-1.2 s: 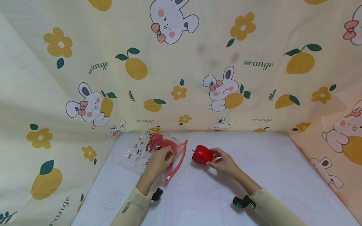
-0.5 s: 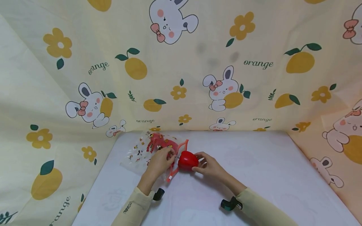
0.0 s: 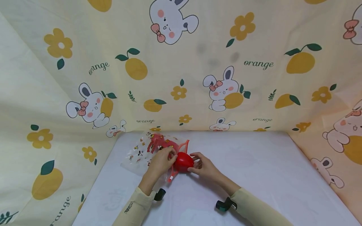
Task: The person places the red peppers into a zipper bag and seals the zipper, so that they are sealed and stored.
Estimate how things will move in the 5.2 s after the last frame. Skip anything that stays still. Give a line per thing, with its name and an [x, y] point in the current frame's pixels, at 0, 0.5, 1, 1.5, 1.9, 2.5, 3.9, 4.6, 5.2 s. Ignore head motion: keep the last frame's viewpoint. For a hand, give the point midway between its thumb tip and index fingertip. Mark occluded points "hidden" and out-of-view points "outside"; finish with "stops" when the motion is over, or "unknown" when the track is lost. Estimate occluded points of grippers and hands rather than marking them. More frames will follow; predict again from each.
red bell pepper: [183, 162] [181, 163] [178, 163] [176, 163] [175, 162] hidden [164, 160] stops
left hand: [180, 156] [180, 156] [181, 155] [181, 155] [182, 155] [182, 155] [172, 169] [171, 177] [171, 179]
right hand: [192, 162] [190, 163] [188, 163] [185, 162] [182, 161] [179, 161] [185, 176] [178, 183] [175, 183]

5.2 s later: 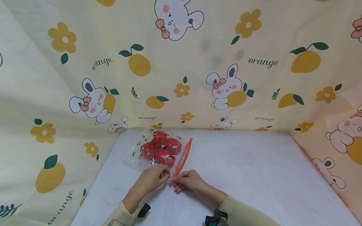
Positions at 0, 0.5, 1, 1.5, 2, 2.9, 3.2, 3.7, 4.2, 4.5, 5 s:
clear printed zipper bag with orange zip: [158, 153] [159, 151] [159, 150] [160, 150] [160, 149] [160, 149] [160, 149] [161, 149] [164, 149] [166, 150] [169, 150]
red bell pepper: [166, 158] [167, 156] [167, 155] [168, 155] [169, 155] [168, 154] [168, 154] [169, 155] [171, 156] [173, 157] [175, 157]
right hand: [176, 180] [176, 175] [176, 173] [177, 172] [178, 169] [180, 168] [181, 166] [186, 161] [190, 158] [194, 155] [199, 150]

